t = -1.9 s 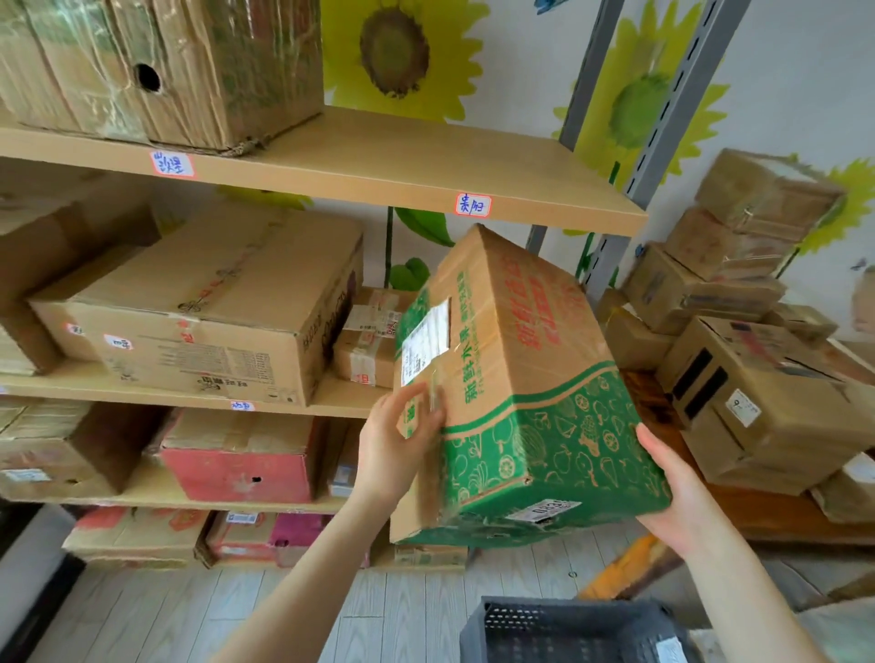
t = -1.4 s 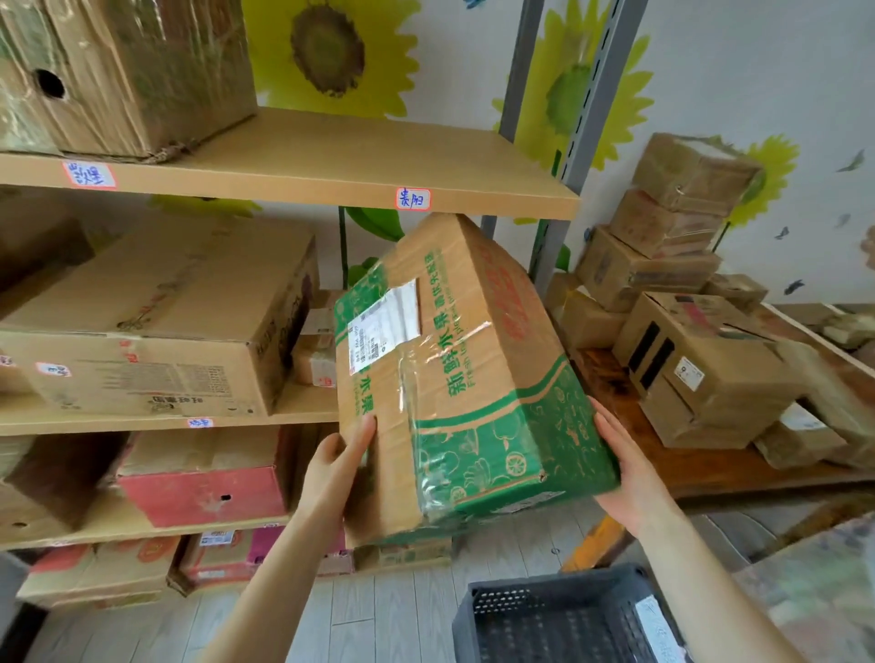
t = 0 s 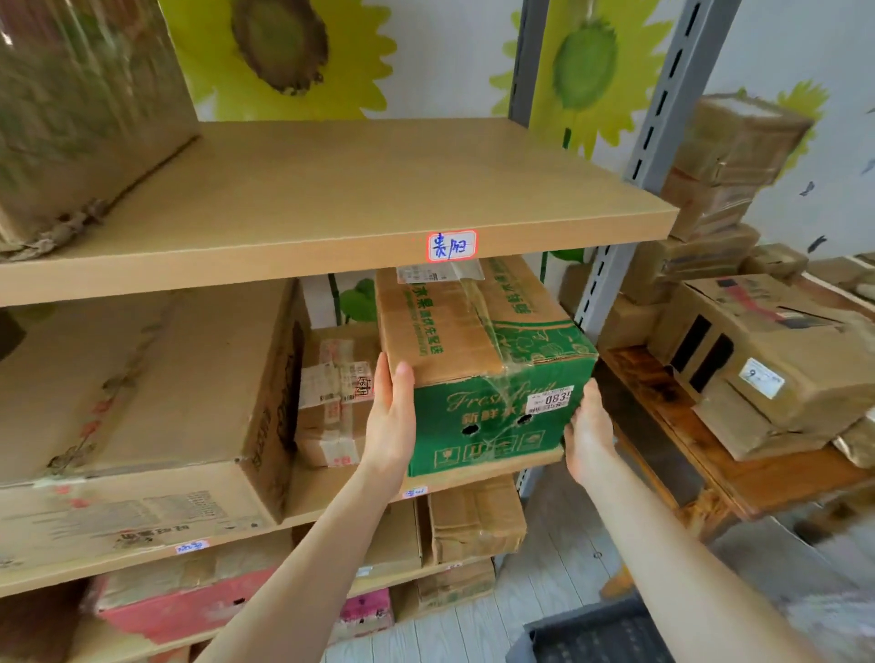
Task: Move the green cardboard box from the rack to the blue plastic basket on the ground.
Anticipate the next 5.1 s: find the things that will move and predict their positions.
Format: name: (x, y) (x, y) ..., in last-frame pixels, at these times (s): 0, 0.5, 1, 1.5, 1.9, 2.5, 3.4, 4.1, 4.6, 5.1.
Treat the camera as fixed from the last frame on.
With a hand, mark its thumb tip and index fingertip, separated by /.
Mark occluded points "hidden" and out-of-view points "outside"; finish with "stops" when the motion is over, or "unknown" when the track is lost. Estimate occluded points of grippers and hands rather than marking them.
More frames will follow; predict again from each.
small box with red-printed tape: (336, 396) (330, 383) (337, 391) (325, 481) outside outside outside outside outside outside
left hand: (400, 357)/(383, 344) (329, 415)/(310, 400) (314, 433)/(297, 432) (305, 547)/(294, 555) outside unknown
right hand: (582, 376)/(562, 388) (348, 441)/(356, 423) (364, 425)/(371, 428) (369, 546)/(385, 538) outside unknown

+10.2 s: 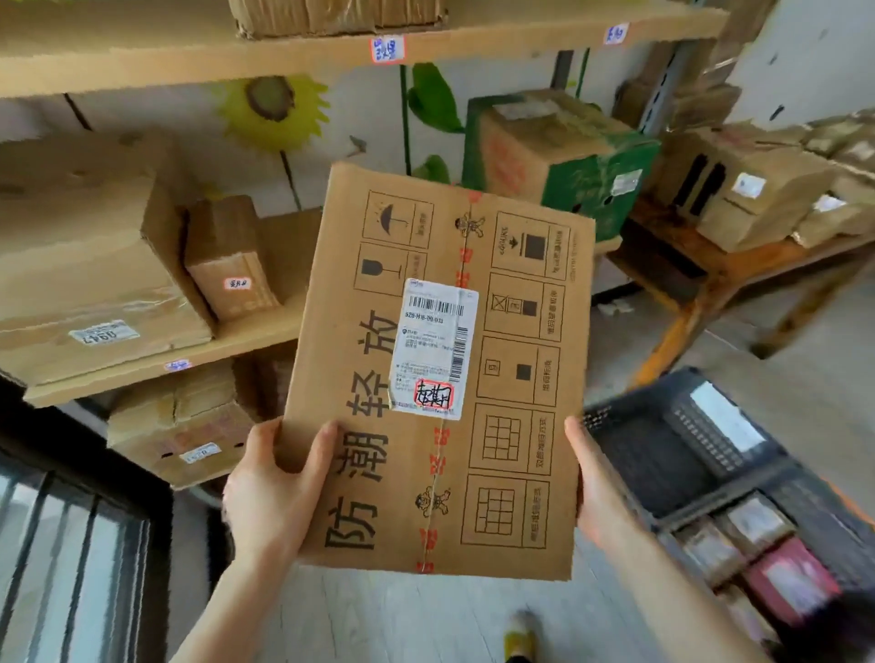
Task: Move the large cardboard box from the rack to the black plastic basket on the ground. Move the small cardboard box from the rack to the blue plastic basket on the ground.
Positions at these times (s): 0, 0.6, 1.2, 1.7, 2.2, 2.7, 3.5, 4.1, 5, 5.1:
large flat box with printed handling symbols: (440, 372) (715, 436) (681, 437) (677, 445) (663, 446) (649, 440) stops
small narrow box with white lettering: (230, 256) (230, 256) (230, 256) (230, 256) (230, 256) (230, 256) (230, 256) (222, 243) (256, 257) (237, 264)
left hand: (333, 423)/(292, 413) (671, 374)/(636, 365) (657, 389)/(638, 390) (659, 401)/(644, 397) (649, 407)/(643, 409) (637, 363)/(631, 369) (250, 332)/(255, 329) (231, 265)/(196, 259) (236, 268)/(203, 239) (170, 267)/(152, 248)
right hand: (565, 418)/(535, 416) (806, 495)/(768, 500) (745, 458)/(729, 469) (725, 466)/(725, 475) (698, 452)/(699, 459) (670, 365)/(668, 368) (310, 313)/(319, 308) (233, 234)/(271, 239) (273, 251)/(290, 273) (281, 269)/(274, 287)

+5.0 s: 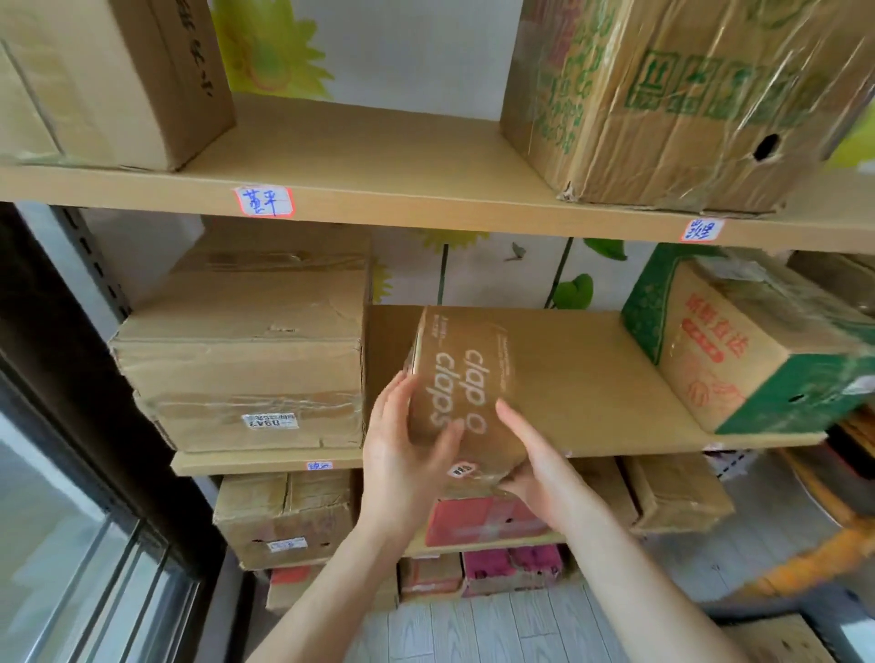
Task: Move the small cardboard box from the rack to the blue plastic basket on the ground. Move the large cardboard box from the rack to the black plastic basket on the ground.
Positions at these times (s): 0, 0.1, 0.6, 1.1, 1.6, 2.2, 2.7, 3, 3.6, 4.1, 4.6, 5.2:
small narrow box with white lettering: (462, 396) (449, 412) (384, 451) (601, 557) outside outside outside outside outside hidden hidden hidden
left hand: (456, 420)/(425, 374) (402, 416)/(385, 383) (322, 435)/(371, 431) (584, 538)/(586, 520) outside outside outside outside outside outside (464, 544)/(457, 532) (155, 350)/(130, 359)
right hand: (491, 401)/(476, 409) (501, 429)/(466, 430) (446, 523)/(405, 468) (646, 539)/(600, 532) outside outside outside outside outside outside (602, 498)/(581, 473) (325, 303)/(351, 285)

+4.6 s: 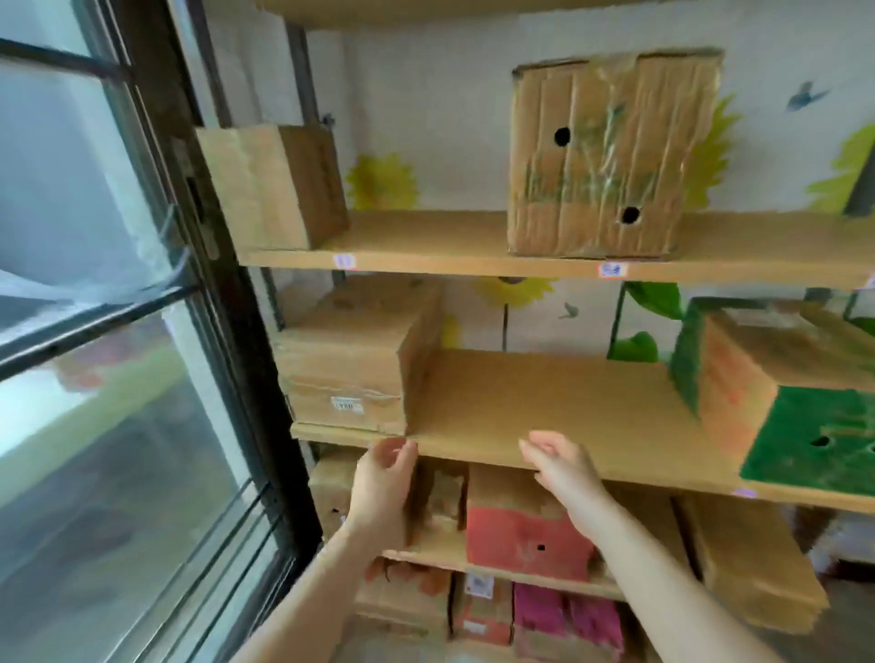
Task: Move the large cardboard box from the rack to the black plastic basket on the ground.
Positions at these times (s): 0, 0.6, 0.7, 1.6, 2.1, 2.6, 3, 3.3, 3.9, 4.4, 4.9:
plain taped box labeled 0947: (358, 355) (358, 355) (354, 365) (387, 379) (391, 381) (443, 393) (462, 402) (451, 398) (384, 376) (403, 374) (403, 374)
brown box with purple print and air holes: (335, 489) (335, 489) (335, 489) (335, 489) (335, 489) (335, 489) (335, 489) (335, 489) (335, 489) (335, 489) (354, 489)
left hand: (412, 439)/(415, 441) (289, 340)/(278, 347) (283, 341)/(276, 354) (352, 361)/(352, 345) (316, 331)/(300, 326) (367, 345)/(372, 331) (363, 365)/(348, 380) (343, 361)/(341, 357) (273, 329)/(277, 333) (268, 436)/(280, 438) (321, 469)/(321, 478)
right hand: (519, 442)/(523, 436) (379, 323)/(401, 316) (377, 326)/(401, 315) (422, 430)/(417, 426) (407, 332)/(417, 330) (504, 391)/(482, 387) (520, 414)/(510, 412) (491, 372)/(473, 380) (406, 386)/(392, 379) (408, 439)/(394, 439) (384, 468)/(401, 477)

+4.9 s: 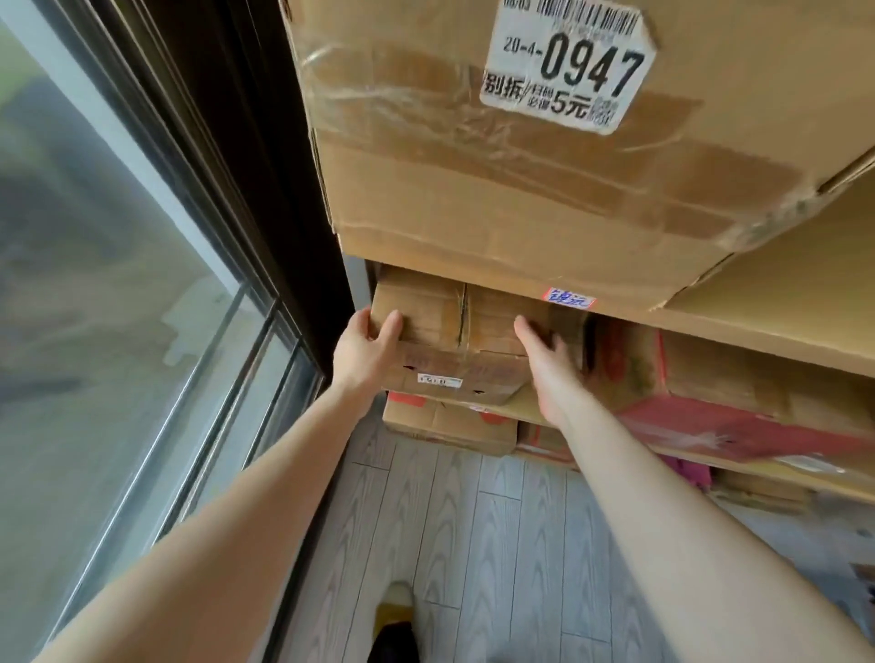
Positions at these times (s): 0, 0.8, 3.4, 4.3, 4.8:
brown box with purple print and air holes: (451, 342) (426, 586) outside outside (485, 399)
left hand: (396, 309)/(389, 318) outside unknown
right hand: (518, 317)/(532, 326) outside unknown

